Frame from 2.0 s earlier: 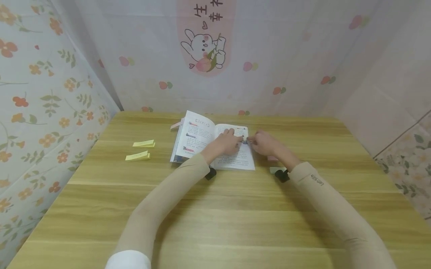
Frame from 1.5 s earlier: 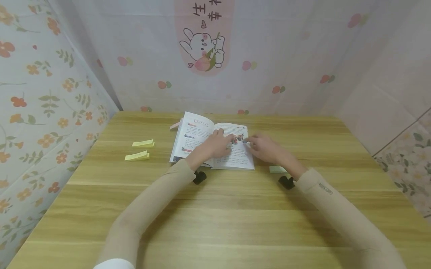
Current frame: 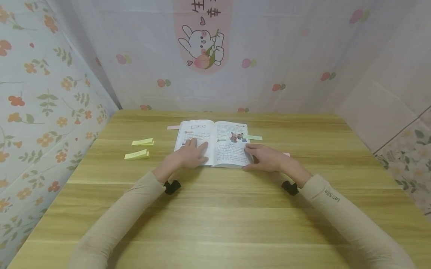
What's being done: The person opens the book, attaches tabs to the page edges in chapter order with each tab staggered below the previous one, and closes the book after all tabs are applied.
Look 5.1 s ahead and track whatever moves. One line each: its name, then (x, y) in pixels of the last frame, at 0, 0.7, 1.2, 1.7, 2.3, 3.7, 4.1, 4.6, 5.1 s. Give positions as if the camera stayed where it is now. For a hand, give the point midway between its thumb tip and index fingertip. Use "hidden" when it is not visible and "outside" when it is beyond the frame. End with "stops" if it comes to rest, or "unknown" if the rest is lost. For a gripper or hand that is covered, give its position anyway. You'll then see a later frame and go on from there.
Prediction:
left hand: (209, 150) (209, 151) (208, 151) (206, 153) (205, 153) (195, 129) (188, 136) (184, 141) (193, 148)
right hand: (247, 161) (249, 161) (248, 151) (252, 146) (245, 139) (202, 144) (207, 148) stops

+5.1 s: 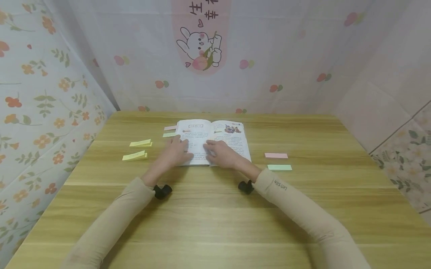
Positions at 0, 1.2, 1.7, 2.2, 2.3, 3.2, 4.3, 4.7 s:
right hand: (206, 151) (207, 133) (206, 132) (206, 138) (207, 142) (211, 160) (224, 160) (230, 157)

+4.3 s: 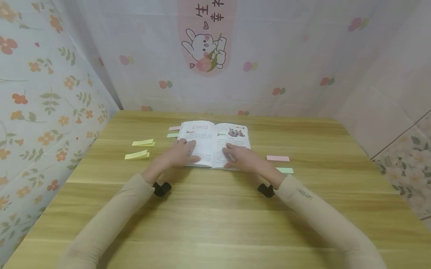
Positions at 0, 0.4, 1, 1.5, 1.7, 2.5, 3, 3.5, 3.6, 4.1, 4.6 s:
yellow sticky tab pad: (143, 143) (143, 143) (143, 143) (143, 143) (144, 142) (143, 134) (151, 124) (172, 120) (176, 120) (195, 125) (209, 129)
left hand: (199, 151) (192, 139) (159, 132) (144, 139) (143, 143) (142, 138) (149, 127) (170, 125) (174, 125) (192, 131) (207, 134)
right hand: (226, 162) (232, 159) (235, 161) (235, 161) (235, 161) (234, 161) (236, 157) (233, 141) (232, 139) (227, 128) (225, 126)

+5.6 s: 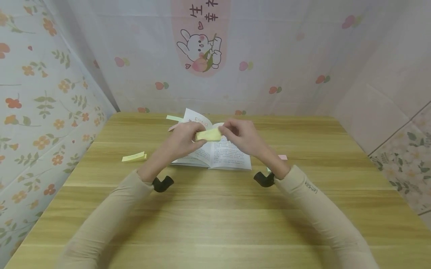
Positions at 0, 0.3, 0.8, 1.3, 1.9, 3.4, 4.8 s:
yellow sticky tab pad: (208, 136) (206, 136) (218, 137) (236, 146) (256, 162) (272, 183) (269, 182)
single yellow sticky tab: (211, 133) (217, 127) (228, 125) (238, 124) (245, 123) (251, 123) (246, 132)
left hand: (207, 138) (206, 138) (218, 139) (235, 148) (255, 163) (269, 183) (241, 147)
right hand: (224, 131) (231, 126) (243, 125) (252, 124) (258, 122) (264, 122) (258, 130)

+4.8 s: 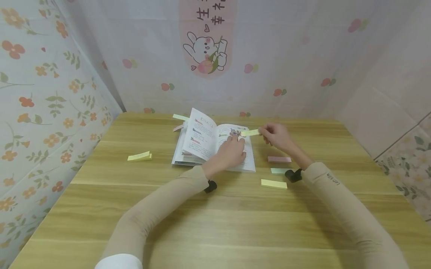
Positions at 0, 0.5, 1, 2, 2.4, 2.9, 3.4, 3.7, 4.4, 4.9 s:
single yellow sticky tab: (251, 133) (252, 139) (254, 142) (257, 146) (253, 147) (252, 146) (252, 147) (251, 146) (254, 147) (255, 147)
left hand: (245, 148) (244, 146) (244, 149) (248, 151) (249, 151) (249, 151) (249, 151) (247, 151) (230, 146) (215, 148)
right hand: (262, 132) (264, 138) (266, 141) (268, 143) (253, 146) (253, 150) (256, 151) (253, 148) (248, 153) (247, 163)

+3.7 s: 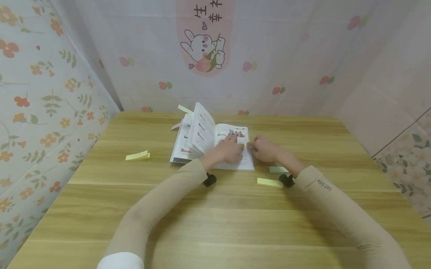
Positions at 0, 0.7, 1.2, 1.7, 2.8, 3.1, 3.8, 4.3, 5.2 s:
single yellow sticky tab: (250, 145) (252, 145) (254, 145) (254, 145) (254, 145) (254, 145) (251, 142) (255, 133) (240, 117)
left hand: (246, 150) (229, 145) (213, 147) (204, 151) (202, 154) (202, 154) (201, 156) (200, 157) (198, 154)
right hand: (252, 147) (247, 152) (246, 161) (246, 161) (243, 162) (243, 166) (244, 157) (245, 152) (235, 141)

